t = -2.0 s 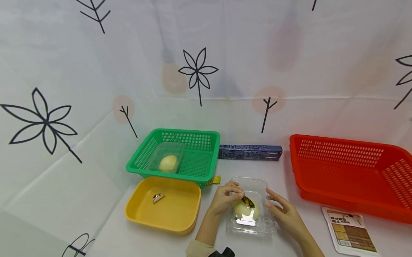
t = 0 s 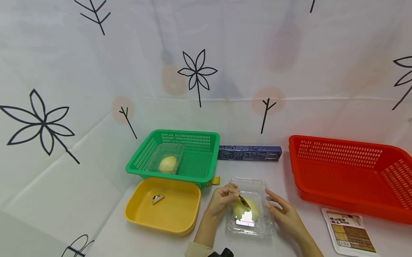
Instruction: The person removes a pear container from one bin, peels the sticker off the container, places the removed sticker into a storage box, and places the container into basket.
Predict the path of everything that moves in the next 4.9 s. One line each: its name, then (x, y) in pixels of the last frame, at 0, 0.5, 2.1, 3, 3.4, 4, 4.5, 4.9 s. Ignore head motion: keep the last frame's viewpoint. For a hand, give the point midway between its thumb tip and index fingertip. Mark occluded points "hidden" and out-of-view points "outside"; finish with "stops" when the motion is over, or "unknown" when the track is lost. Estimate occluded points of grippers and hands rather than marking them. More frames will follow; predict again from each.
black and gold sticker: (245, 202) (244, 201) (228, 191) (204, 192) (176, 195) (178, 204) (178, 207) (180, 203)
left hand: (244, 196) (244, 195) (231, 188) (205, 189) (177, 192) (181, 200) (183, 204) (183, 202)

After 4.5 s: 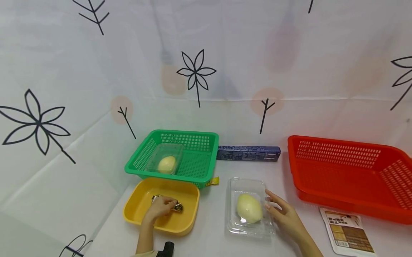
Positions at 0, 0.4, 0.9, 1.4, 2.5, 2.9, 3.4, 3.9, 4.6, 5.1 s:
clear plastic container with pear: (248, 207) (248, 207) (248, 207) (248, 207) (249, 207) (249, 202) (234, 174) (211, 151) (196, 154) (192, 158)
left hand: (181, 204) (182, 202) (184, 207) (183, 195) (239, 205) (236, 201) (222, 181) (197, 159) (185, 157) (180, 162)
right hand: (272, 200) (272, 199) (272, 199) (272, 199) (273, 200) (274, 197) (261, 173) (235, 157) (216, 156) (208, 160)

